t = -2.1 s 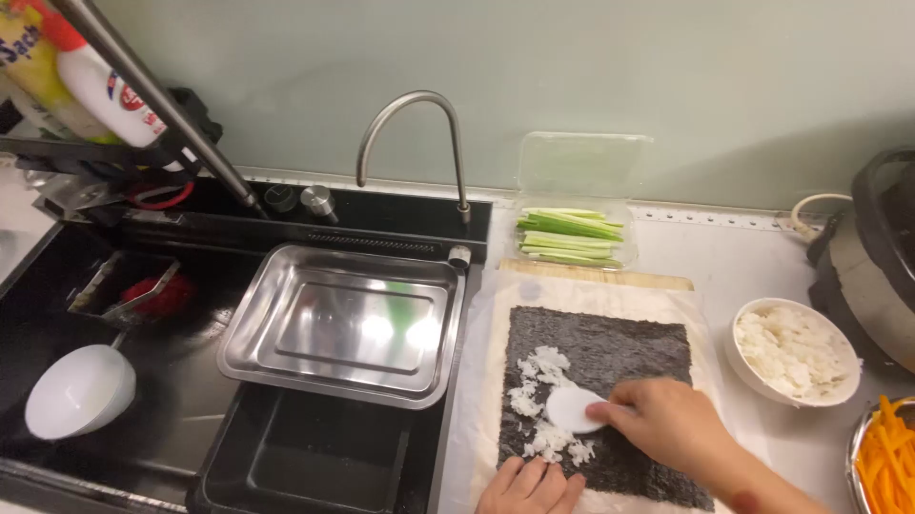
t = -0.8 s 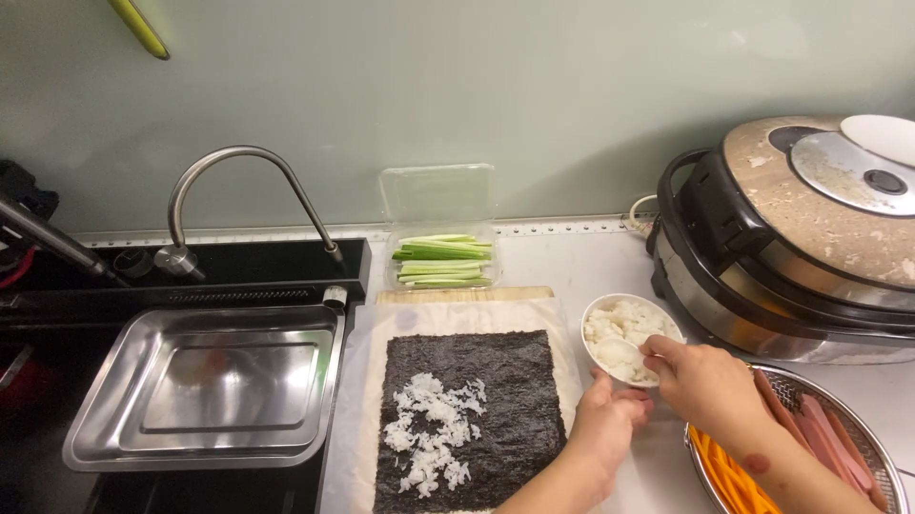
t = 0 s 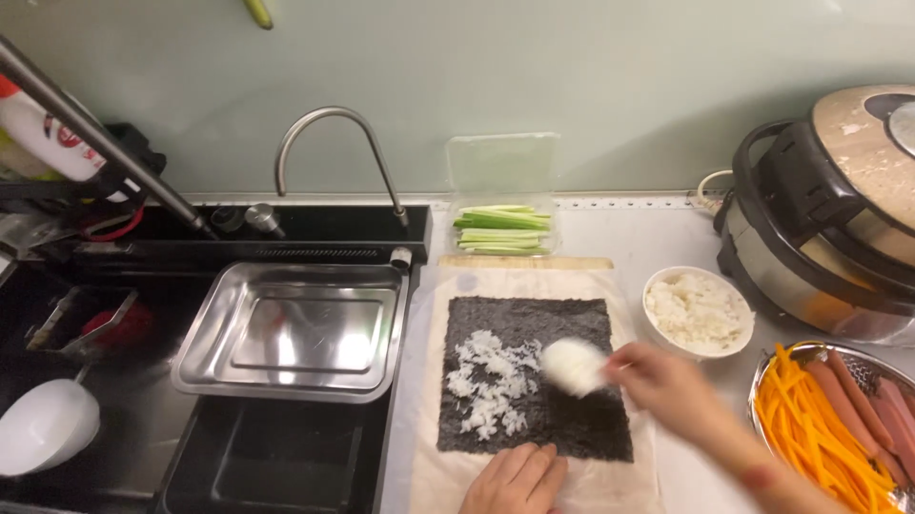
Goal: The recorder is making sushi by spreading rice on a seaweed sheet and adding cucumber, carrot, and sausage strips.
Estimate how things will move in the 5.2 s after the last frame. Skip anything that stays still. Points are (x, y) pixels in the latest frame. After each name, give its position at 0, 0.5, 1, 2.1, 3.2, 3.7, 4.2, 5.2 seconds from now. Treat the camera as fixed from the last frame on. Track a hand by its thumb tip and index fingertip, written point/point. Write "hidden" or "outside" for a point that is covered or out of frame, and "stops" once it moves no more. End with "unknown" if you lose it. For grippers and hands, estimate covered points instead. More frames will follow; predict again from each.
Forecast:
small white plastic spoon: (578, 367) (536, 412) (544, 382) (720, 291) (560, 316) (478, 337) (542, 309) (480, 368)
left hand: (555, 503)/(558, 460) (554, 510)/(554, 470) (552, 504)/(556, 471) (658, 412)/(647, 366) (456, 321)/(443, 320) (455, 327)/(445, 327) stops
right hand: (610, 374)/(607, 370) (557, 418)/(575, 417) (558, 378)/(576, 375) (762, 305)/(755, 296) (591, 319)/(593, 322) (494, 331)/(512, 334) (550, 311)/(574, 327) (495, 371)/(522, 387)

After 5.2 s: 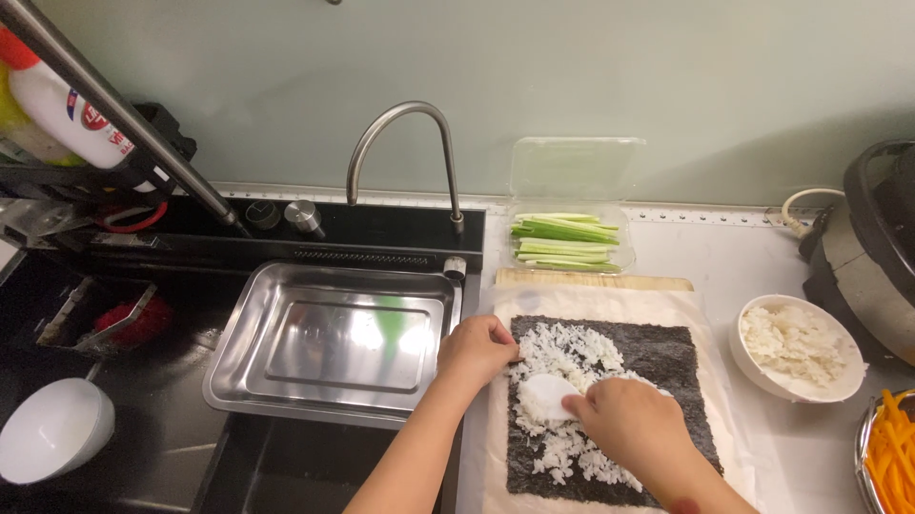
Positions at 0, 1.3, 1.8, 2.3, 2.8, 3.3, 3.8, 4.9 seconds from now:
small white plastic spoon: (549, 397) (544, 459) (640, 390) (598, 339) (659, 378) (773, 313) (778, 353) (629, 343)
left hand: (517, 355)/(508, 351) (517, 353)/(506, 350) (519, 354)/(508, 351) (516, 354)/(506, 351) (510, 350)/(503, 346) (635, 357)/(636, 359) (759, 388)/(773, 365) (600, 318)/(600, 314)
right hand: (570, 403)/(596, 421) (565, 461)/(584, 477) (654, 393)/(680, 424) (608, 343)/(631, 365) (677, 385)/(706, 417) (805, 340)/(794, 331) (800, 360)/(808, 361) (649, 352)/(665, 362)

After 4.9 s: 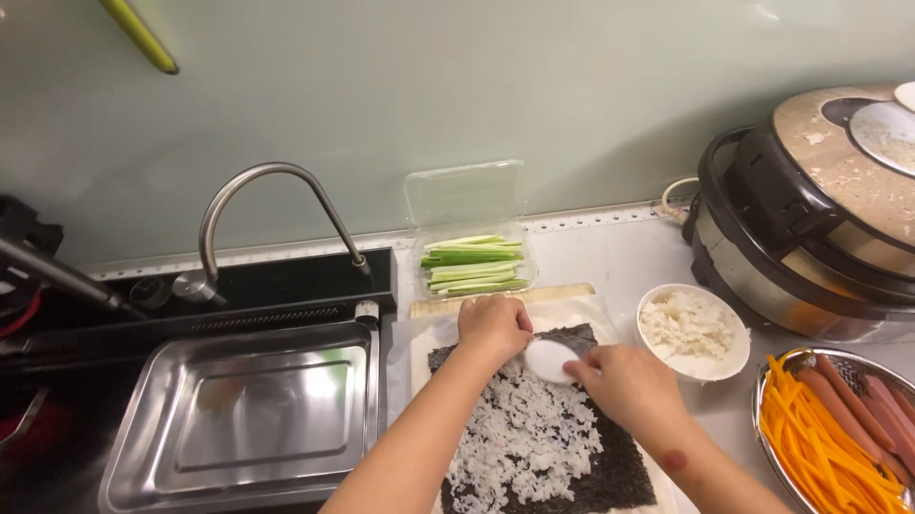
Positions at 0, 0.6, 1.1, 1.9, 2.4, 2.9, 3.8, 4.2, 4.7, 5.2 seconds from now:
small white plastic spoon: (552, 361) (554, 350) (593, 347) (664, 388) (679, 334) (692, 334) (620, 459) (609, 445) (616, 383) (602, 400)
left hand: (526, 339)/(524, 335) (527, 342)/(525, 337) (523, 342)/(523, 339) (524, 329)/(533, 325) (664, 364)/(643, 334) (634, 365)/(613, 331) outside outside outside outside
right hand: (569, 368)/(588, 372) (568, 353)/(588, 371) (607, 361)/(625, 392) (704, 411)/(685, 410) (702, 345)/(706, 354) (726, 350)/(710, 355) (642, 466)/(671, 482) (636, 450)/(650, 454) (642, 393)/(649, 405) (623, 407)/(643, 418)

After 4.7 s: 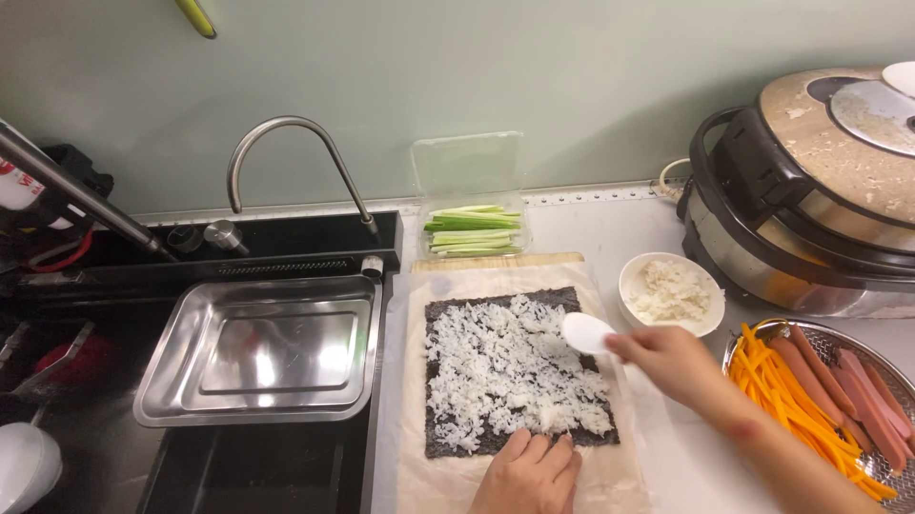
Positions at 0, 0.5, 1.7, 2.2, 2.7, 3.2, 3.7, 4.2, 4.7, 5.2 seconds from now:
small white plastic spoon: (589, 334) (573, 347) (491, 412) (566, 375) (572, 395) (577, 335) (657, 301) (660, 310) (560, 280) (560, 310)
left hand: (569, 480)/(569, 454) (570, 481)/(570, 454) (564, 484)/(566, 460) (569, 476)/(564, 456) (593, 491)/(566, 456) (567, 458)/(566, 452) (647, 352)/(631, 316) (628, 336)/(618, 315) (521, 304)/(507, 301) (511, 299)/(511, 300)
right hand: (610, 342)/(620, 356) (591, 351)/(610, 365) (503, 403)/(531, 408) (584, 371)/(611, 385) (590, 393)/(616, 408) (604, 350)/(621, 360) (693, 312)/(687, 304) (690, 316)/(681, 317) (582, 292)/(587, 285) (574, 318)/(590, 322)

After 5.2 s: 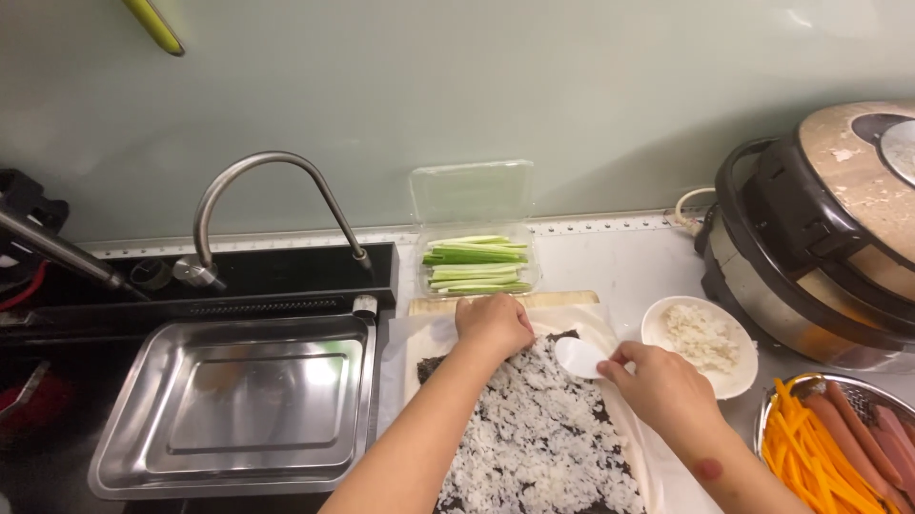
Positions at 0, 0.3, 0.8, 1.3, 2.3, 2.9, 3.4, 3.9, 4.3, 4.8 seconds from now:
small white plastic spoon: (582, 358) (600, 352) (541, 366) (502, 355) (697, 358) (703, 346) (471, 415) (460, 398) (456, 360) (448, 383)
left hand: (525, 342)/(525, 343) (523, 340)/(523, 341) (475, 318)/(466, 322) (423, 371)/(413, 374) (656, 367)/(632, 334) (622, 362)/(599, 332) outside outside outside (432, 358)/(423, 356)
right hand: (599, 370)/(616, 373) (620, 364)/(629, 370) (560, 370)/(573, 369) (522, 361)/(537, 356) (723, 364)/(725, 354) (748, 364)/(738, 363) (502, 411)/(504, 405) (478, 400)/(499, 391) (476, 361)/(495, 356) (467, 389)/(488, 387)

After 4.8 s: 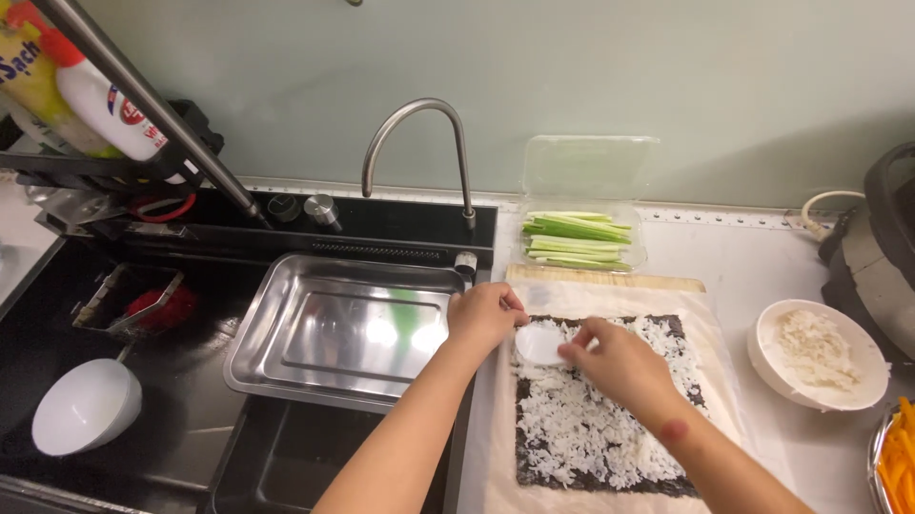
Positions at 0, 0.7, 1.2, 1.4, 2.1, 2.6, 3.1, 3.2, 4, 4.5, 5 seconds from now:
small white plastic spoon: (542, 344) (546, 408) (572, 429) (581, 466) (575, 469) (557, 447) (574, 412) (573, 428) (593, 359) (625, 379) (681, 390)
right hand: (562, 351)/(579, 355) (571, 414)/(588, 416) (598, 441)/(617, 444) (612, 469)/(628, 478) (607, 480)/(620, 468) (579, 455)/(598, 455) (598, 417)/(615, 425) (599, 439)/(614, 445) (611, 361)/(629, 364) (651, 386)/(663, 391) (707, 405)/(725, 417)

